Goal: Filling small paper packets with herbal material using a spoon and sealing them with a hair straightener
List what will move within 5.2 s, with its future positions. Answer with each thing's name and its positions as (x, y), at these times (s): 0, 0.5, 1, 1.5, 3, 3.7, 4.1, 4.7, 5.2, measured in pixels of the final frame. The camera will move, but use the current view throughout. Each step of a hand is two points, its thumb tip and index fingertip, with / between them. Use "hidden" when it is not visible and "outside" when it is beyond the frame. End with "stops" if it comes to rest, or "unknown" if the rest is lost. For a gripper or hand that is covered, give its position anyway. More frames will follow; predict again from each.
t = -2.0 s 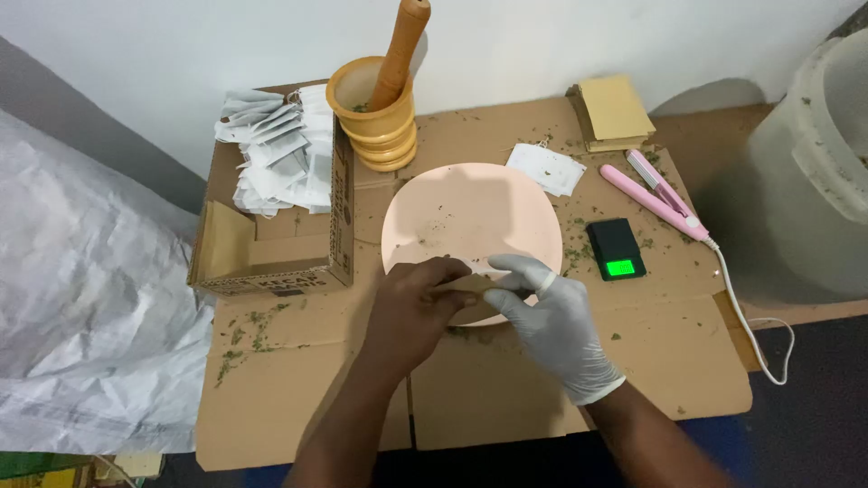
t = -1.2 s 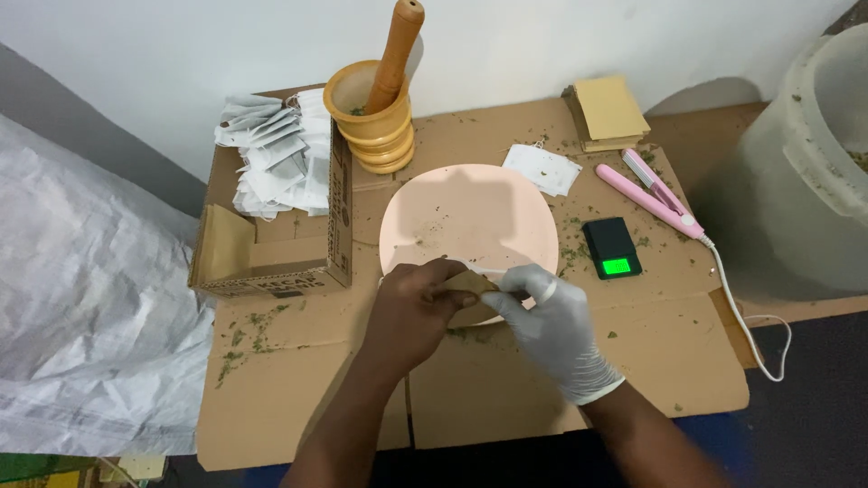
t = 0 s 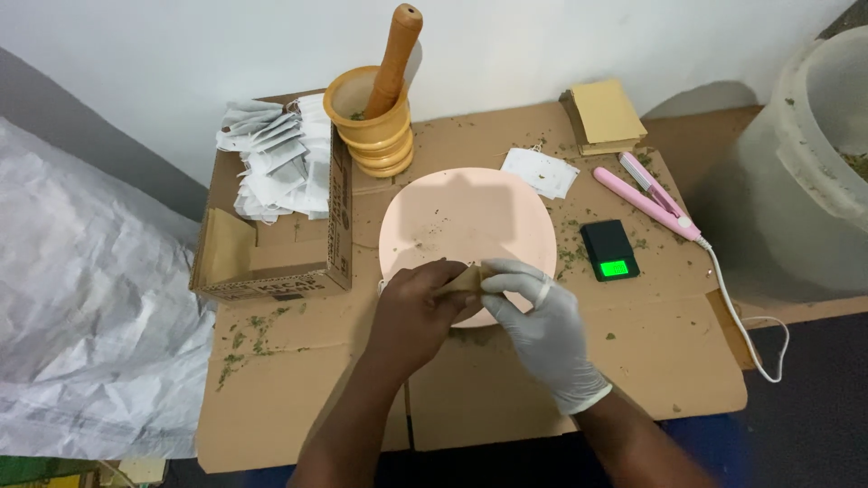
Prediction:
brown paper packet: (464, 282) (463, 286) (468, 287) (469, 284) (463, 284) (471, 288) (470, 289) (469, 296) (461, 313)
left hand: (471, 295)/(466, 268) (473, 281)/(473, 271) (465, 278)/(464, 276) (463, 272)/(460, 271) (460, 294)/(468, 275) (459, 306)/(468, 284) (450, 308)/(457, 285) (432, 299)/(447, 285) (446, 345)/(460, 278)
right hand: (478, 291)/(483, 279) (490, 283)/(488, 289) (488, 277)/(489, 283) (485, 275)/(480, 274) (478, 289)/(479, 278) (473, 317)/(489, 305) (473, 328)/(508, 312) (477, 316)/(489, 309) (495, 326)/(505, 311)

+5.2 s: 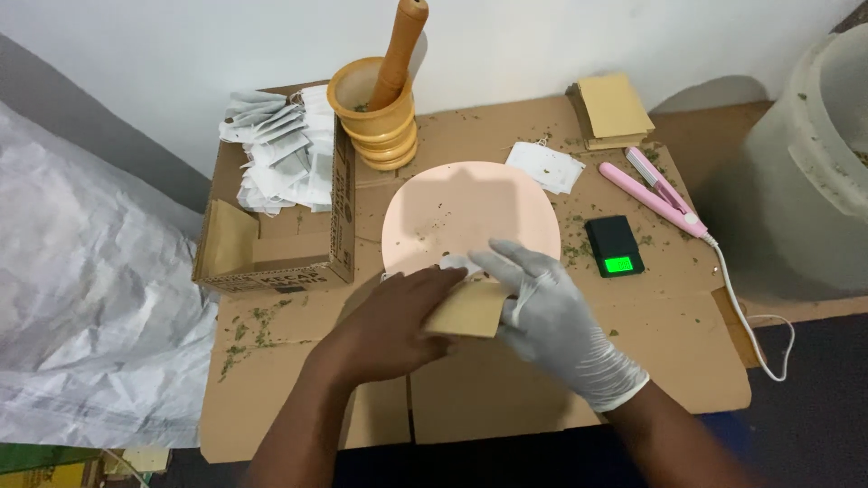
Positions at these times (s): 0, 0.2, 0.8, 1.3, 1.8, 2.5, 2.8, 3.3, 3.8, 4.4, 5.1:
brown paper packet: (465, 309) (465, 323) (467, 302) (470, 301) (469, 306) (472, 329) (474, 321) (469, 305) (455, 306) (426, 317) (410, 331)
left hand: (450, 341)/(464, 274) (473, 361)/(486, 279) (474, 338)/(475, 262) (475, 336)/(478, 264) (465, 336)/(477, 266) (449, 355)/(490, 293) (438, 346)/(485, 288) (406, 292)/(437, 272) (397, 313)/(417, 278) (385, 296)/(369, 255) (378, 301)/(366, 271)
right hand: (499, 323)/(510, 309) (500, 317)/(493, 311) (492, 305)/(490, 304) (493, 302)/(496, 306) (480, 323)/(505, 326) (472, 356)/(485, 335) (488, 338)/(502, 327) (492, 327)/(490, 310) (491, 330)/(472, 309) (452, 357)/(436, 331) (432, 375)/(422, 348)

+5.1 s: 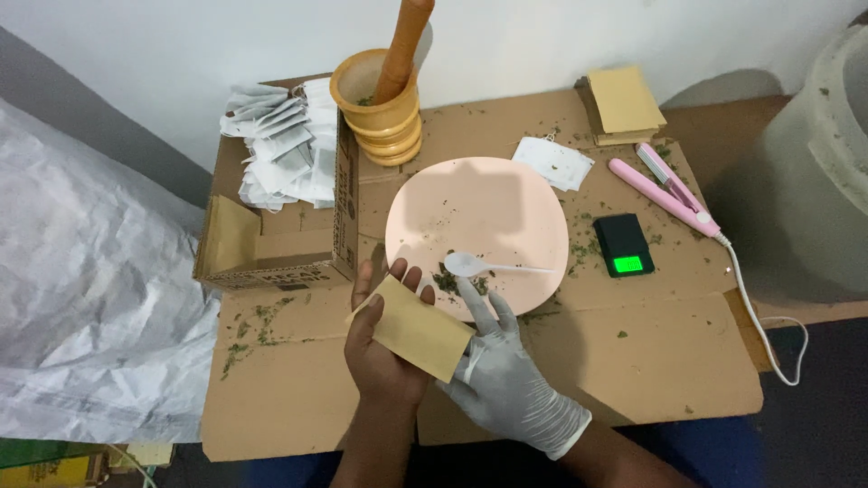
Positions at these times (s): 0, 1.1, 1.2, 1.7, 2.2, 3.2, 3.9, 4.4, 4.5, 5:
brown paper packet: (414, 329) (420, 366) (415, 363) (407, 370) (364, 358) (356, 352) stops
left hand: (381, 299)/(369, 267) (412, 398)/(442, 328) (402, 397)/(437, 324) (417, 399)/(429, 326) (364, 390)/(377, 324) (361, 385)/(364, 315) (359, 384)/(362, 320) (357, 386)/(364, 320) (353, 387)/(364, 319) (359, 381)/(365, 317)
right hand: (436, 375)/(426, 347) (452, 389)/(464, 386) (441, 380)/(461, 378) (432, 382)/(449, 377) (427, 327)/(398, 297) (402, 279)/(399, 276) (407, 269)/(399, 268) (423, 273)/(405, 276) (426, 273)/(404, 276) (403, 277)/(403, 262)

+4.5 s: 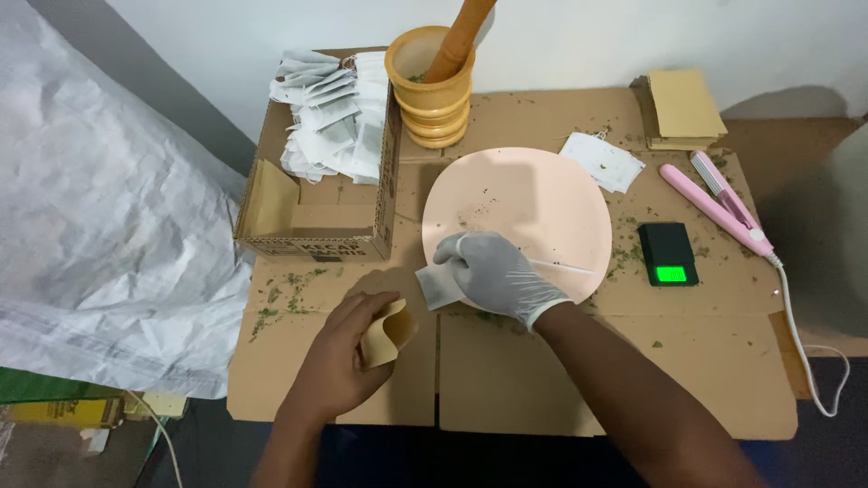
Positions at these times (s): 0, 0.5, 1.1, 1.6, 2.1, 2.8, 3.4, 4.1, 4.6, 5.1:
brown paper packet: (387, 332) (387, 334) (392, 332) (412, 328) (477, 332) (479, 354) (476, 356) (473, 353) stops
filled white tea bag: (439, 285) (441, 289) (444, 290) (468, 292) (508, 314) (500, 338) (491, 343) (493, 340) stops
left hand: (382, 367)/(399, 301) (389, 361)/(401, 299) (391, 362)/(405, 300) (404, 359)/(428, 299) (469, 376)/(508, 347) (470, 394)/(512, 370) (470, 394)/(511, 369) (469, 389)/(511, 361) stops
right hand: (462, 261)/(438, 262) (438, 263)/(438, 248) (461, 270)/(447, 253) (488, 276)/(476, 269) (558, 288)/(513, 293) (588, 306)/(502, 325) (553, 323)/(501, 343) (530, 314)/(521, 335) (510, 329)/(497, 312) (516, 321)/(502, 307)

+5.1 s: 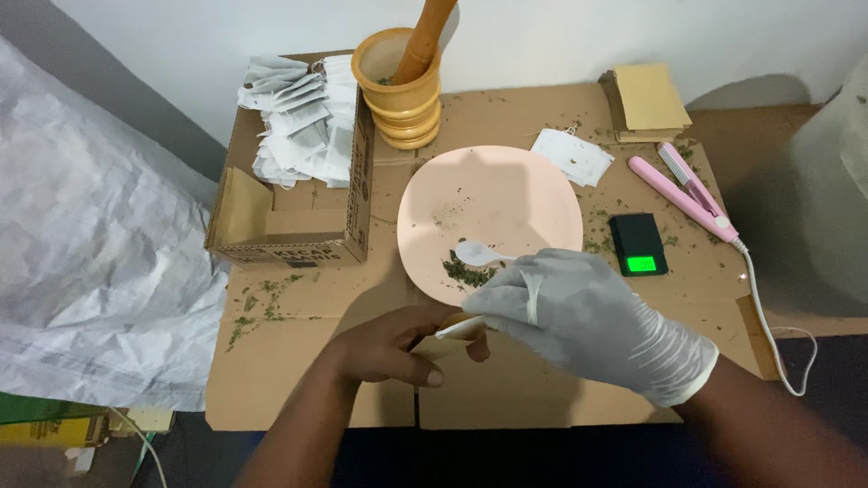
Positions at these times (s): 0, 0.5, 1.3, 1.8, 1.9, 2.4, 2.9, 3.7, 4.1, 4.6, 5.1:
brown paper packet: (445, 343) (446, 336) (450, 337) (449, 340) (451, 342) (458, 351) (460, 351) (460, 348) (455, 325) (445, 260) (476, 246)
left hand: (436, 386)/(478, 353) (445, 375)/(484, 336) (455, 375)/(496, 307) (455, 375)/(497, 309) (455, 375)/(502, 310) (449, 386)/(508, 321) (448, 382)/(512, 317) (450, 366)/(508, 315) (460, 354)/(483, 281) (452, 294)/(433, 216) (488, 286)/(449, 204)
right hand: (483, 316)/(468, 302) (482, 325)/(468, 314) (481, 342)/(472, 326) (480, 337)/(472, 332) (481, 340)/(471, 335) (472, 360)/(487, 347) (503, 338)/(511, 358) (477, 323)/(481, 324) (478, 338)/(486, 326) (628, 270)/(628, 242) (490, 272)/(511, 226)

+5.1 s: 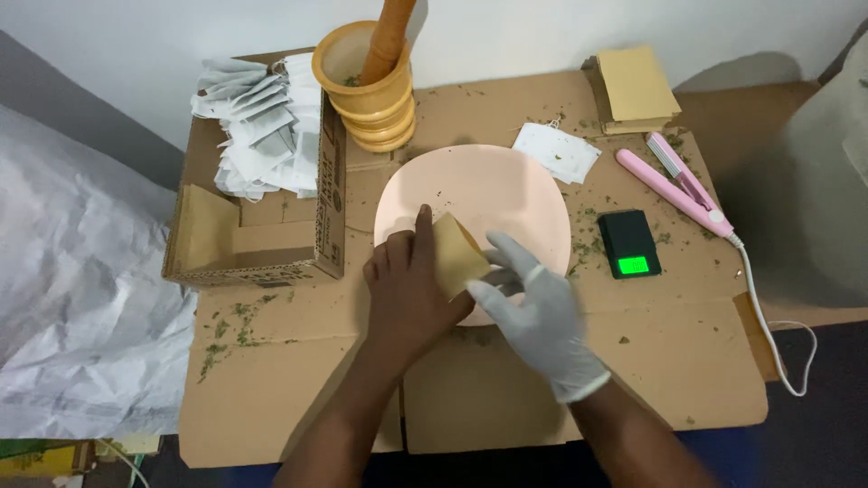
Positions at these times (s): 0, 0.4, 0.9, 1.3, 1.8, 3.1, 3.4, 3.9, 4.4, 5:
brown paper packet: (456, 256) (452, 265) (438, 259) (467, 239) (461, 234) (440, 234) stops
pink hair straightener: (677, 188) (677, 188) (669, 173) (670, 175) (620, 167) (481, 202) stops
left hand: (471, 297)/(425, 212) (459, 275)/(435, 225) (431, 251)/(427, 262) (457, 234)/(455, 232) (448, 226)/(448, 229) (422, 226)/(428, 221) stops
right hand: (471, 286)/(492, 233) (486, 257)/(497, 214) (657, 172)/(678, 163) (670, 200)/(679, 183) (626, 196)/(642, 143) (481, 229)/(488, 189) stops

